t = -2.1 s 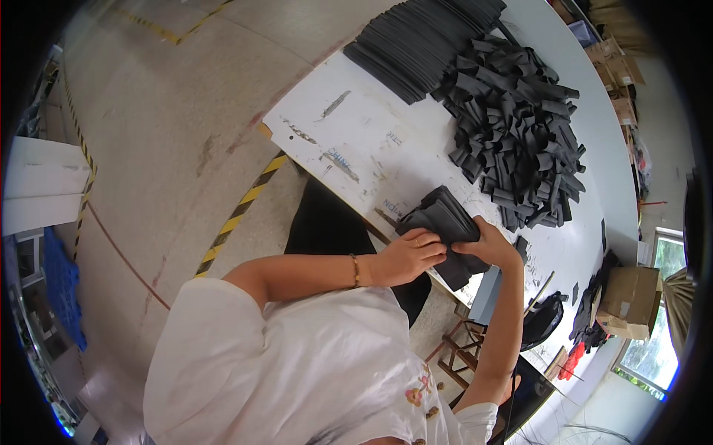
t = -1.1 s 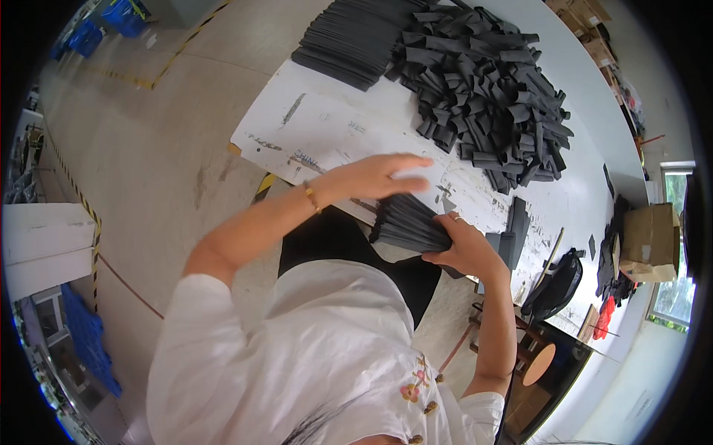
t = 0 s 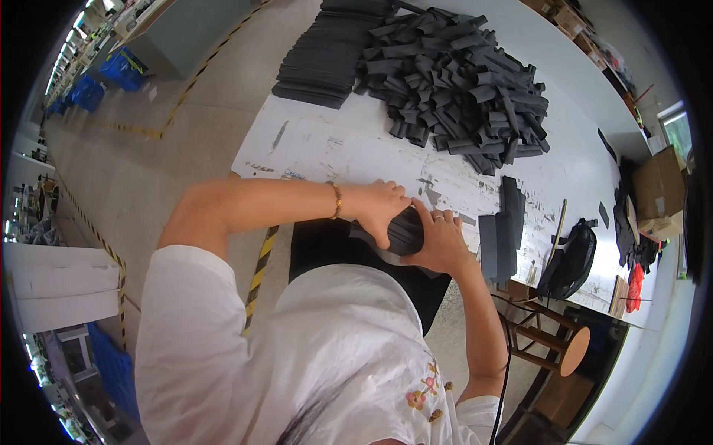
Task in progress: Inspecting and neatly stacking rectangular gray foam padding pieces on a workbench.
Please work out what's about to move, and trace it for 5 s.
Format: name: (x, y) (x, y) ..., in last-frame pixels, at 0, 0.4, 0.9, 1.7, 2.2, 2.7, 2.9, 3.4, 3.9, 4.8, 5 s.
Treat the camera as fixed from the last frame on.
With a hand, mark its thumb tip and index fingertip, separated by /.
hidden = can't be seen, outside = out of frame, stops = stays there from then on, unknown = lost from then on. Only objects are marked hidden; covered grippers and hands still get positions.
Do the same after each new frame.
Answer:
stack of gray foam pieces: (401, 230) (428, 191) (429, 197) (423, 194) (417, 198) (419, 199) stops
left hand: (378, 243)/(397, 205) (404, 209)/(436, 158) (394, 214)/(429, 161) (409, 203)/(426, 173) (414, 220)/(426, 193) (413, 225)/(426, 200) stops
right hand: (407, 262)/(418, 200) (439, 218)/(453, 153) (463, 133)/(505, 104) (431, 162)/(442, 150) (431, 171)/(444, 159) (433, 185)/(445, 159) (434, 182)/(445, 158) (434, 180)/(445, 157) (432, 187)/(443, 154) (442, 186)/(449, 161) (444, 189)/(451, 162)

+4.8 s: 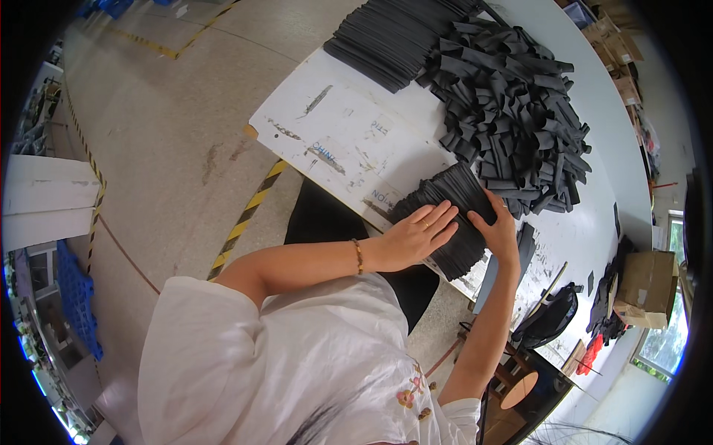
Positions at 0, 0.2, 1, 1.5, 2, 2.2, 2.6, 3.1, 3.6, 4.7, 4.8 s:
right hand: (470, 214)/(485, 190) (471, 217)/(486, 192) (468, 213)/(482, 190) (469, 208)/(483, 189) (463, 211)/(476, 187) (465, 208)/(489, 181) (424, 242)/(478, 193) (438, 236)/(478, 189) (446, 222)/(482, 189) (455, 212)/(487, 185) (459, 210)/(488, 184)

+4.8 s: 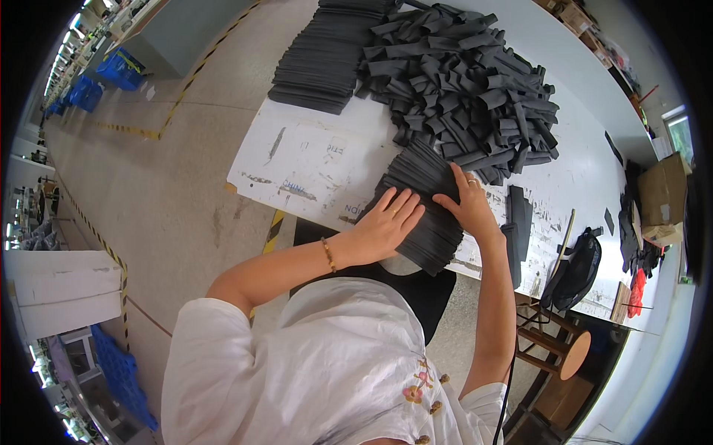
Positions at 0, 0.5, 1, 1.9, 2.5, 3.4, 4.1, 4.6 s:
stack of gray foam pieces: (421, 208) (426, 204) (426, 204) (429, 205) (432, 201) (435, 208) stops
left hand: (396, 251)/(420, 207) (399, 234)/(417, 196) (399, 236)/(426, 203) (417, 230)/(424, 172) (410, 220)/(450, 175) (415, 233)/(441, 174) (416, 230)/(441, 172) (418, 225)/(441, 167)
right hand: (436, 198)/(456, 163) (440, 186)/(451, 164) (440, 186)/(451, 163) (440, 199)/(448, 176) (417, 218)/(456, 180) (456, 157)/(474, 136) (438, 170)/(452, 156) (470, 164)/(494, 147)

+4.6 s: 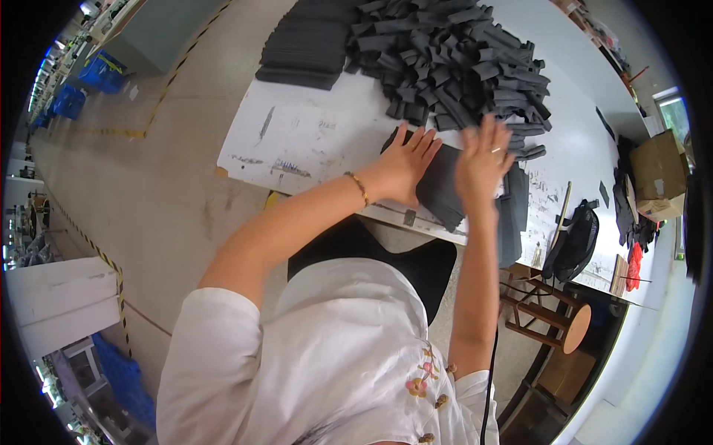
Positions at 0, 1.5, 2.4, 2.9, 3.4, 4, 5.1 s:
stack of gray foam pieces: (432, 178) (417, 182) (419, 175) (419, 174) (369, 55) (319, 2) (324, 3)
left hand: (415, 198)/(436, 138) (458, 153)/(449, 108) (399, 189)/(448, 143) (402, 192)/(446, 131) outside/(320, 4) outside (304, 29)/outside
right hand: (466, 133)/(489, 116) (425, 207)/(440, 148) (421, 207)/(447, 148) (426, 204)/(434, 146) (388, 95)/(386, 32) (333, 21)/outside (326, 22)/outside

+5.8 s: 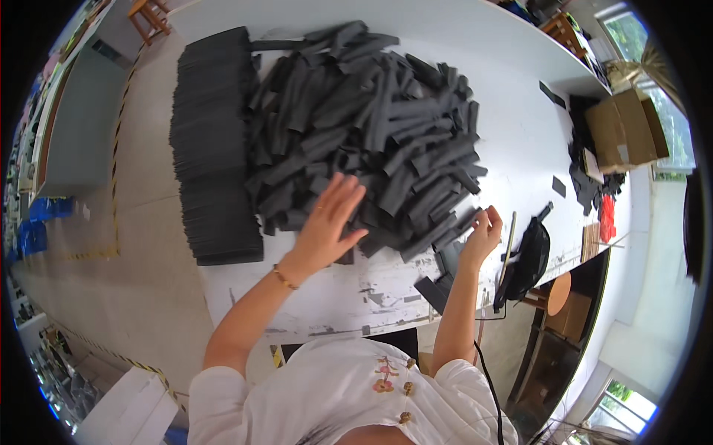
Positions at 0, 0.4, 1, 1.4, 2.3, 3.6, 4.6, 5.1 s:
gray fabric sleeve: hidden (422, 206) (372, 281) (364, 292) (377, 280) (388, 283) (367, 292) (377, 301)
flat gray foam strip: (435, 296) (435, 296) (429, 299) (409, 328) (443, 311) (431, 333) (404, 329) (395, 326)
left hand: (362, 231)/(364, 189) (425, 228)/(422, 225) (366, 273)/(369, 260) (362, 282)/(363, 275) (381, 269)/(385, 267) (394, 274)/(397, 268) (398, 289)/(408, 286) (386, 289)/(400, 278)
right hand: (484, 212)/(488, 207) (450, 275)/(452, 273) (419, 294)/(425, 282) (400, 319)/(399, 312) (445, 289)/(452, 281) (431, 309)/(431, 305) (403, 311)/(410, 305) (411, 311)/(415, 312)

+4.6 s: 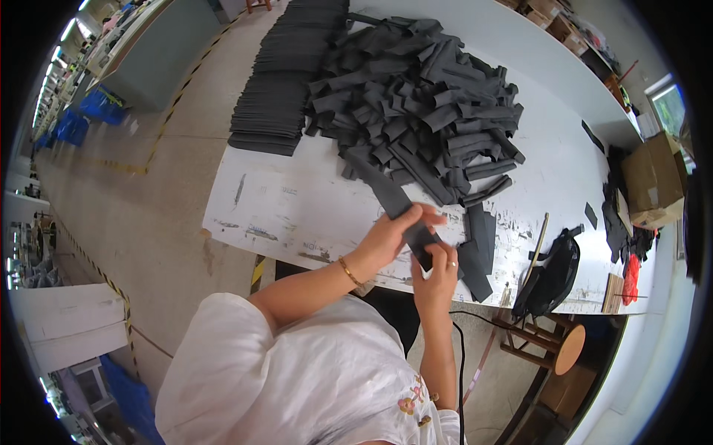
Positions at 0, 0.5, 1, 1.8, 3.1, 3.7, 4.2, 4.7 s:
gray fabric sleeve: (390, 196) (398, 202) (397, 205) (392, 213) (382, 251) stops
flat gray foam strip: (421, 245) (414, 224) (403, 212) hidden hidden hidden hidden hidden
flat gray foam strip: (445, 259) (445, 259) (445, 259) (445, 259) (460, 251) (438, 266) (446, 267) (450, 264)
gray fabric sleeve: hidden hidden hidden hidden (407, 182) (404, 203) (409, 206) (413, 210)
left hand: (422, 209)/(434, 216) (412, 191)/(429, 190) (419, 208)/(434, 209) (403, 205)/(423, 203) (410, 173)/(406, 165) (413, 208)/(416, 206) (418, 210)/(419, 209) (423, 215)/(420, 213)
right hand: (417, 258)/(429, 247) (427, 258)/(432, 258) (424, 254)/(430, 253) (432, 242)/(424, 241) (457, 251)/(463, 241) (431, 271)/(442, 257) (439, 270)/(444, 257) (443, 265)/(449, 250)

